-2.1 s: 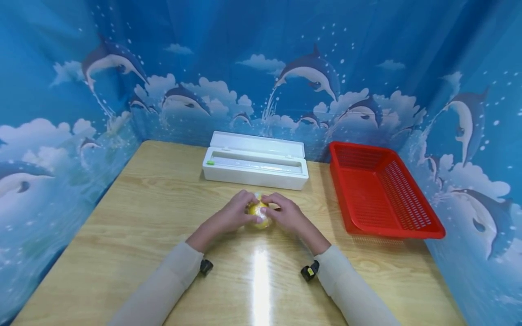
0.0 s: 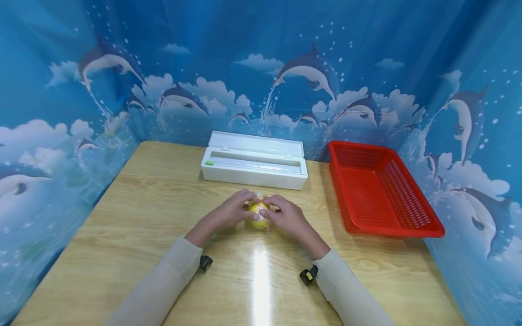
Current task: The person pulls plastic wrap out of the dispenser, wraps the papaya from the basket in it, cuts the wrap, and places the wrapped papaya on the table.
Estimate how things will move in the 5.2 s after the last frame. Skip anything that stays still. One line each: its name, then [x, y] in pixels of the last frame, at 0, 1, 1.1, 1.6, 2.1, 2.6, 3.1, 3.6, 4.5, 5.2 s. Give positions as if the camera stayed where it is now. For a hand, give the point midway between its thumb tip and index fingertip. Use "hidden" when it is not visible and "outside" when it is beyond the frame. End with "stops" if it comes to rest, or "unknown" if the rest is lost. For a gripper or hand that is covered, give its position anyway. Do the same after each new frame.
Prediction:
yellow papaya in clear plastic wrap: [259, 215] [259, 214] [259, 215] [260, 214] [259, 214] [259, 214] [258, 215] [257, 214] [247, 212] [238, 210]
left hand: [260, 210] [259, 208] [260, 207] [260, 207] [260, 207] [260, 202] [261, 201] [260, 200] [240, 202] [231, 202]
right hand: [259, 206] [258, 203] [258, 204] [258, 203] [258, 204] [258, 204] [258, 204] [258, 201] [259, 205] [247, 209]

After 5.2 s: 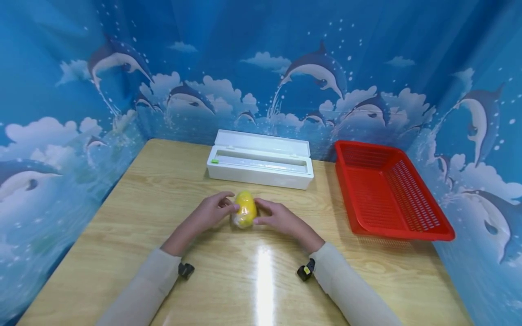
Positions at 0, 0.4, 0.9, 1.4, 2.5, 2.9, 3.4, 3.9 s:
yellow papaya in clear plastic wrap: [244, 209] [250, 207] [263, 207] stops
left hand: [236, 201] [243, 202] [255, 203] stops
right hand: [252, 208] [257, 204] [267, 203] stops

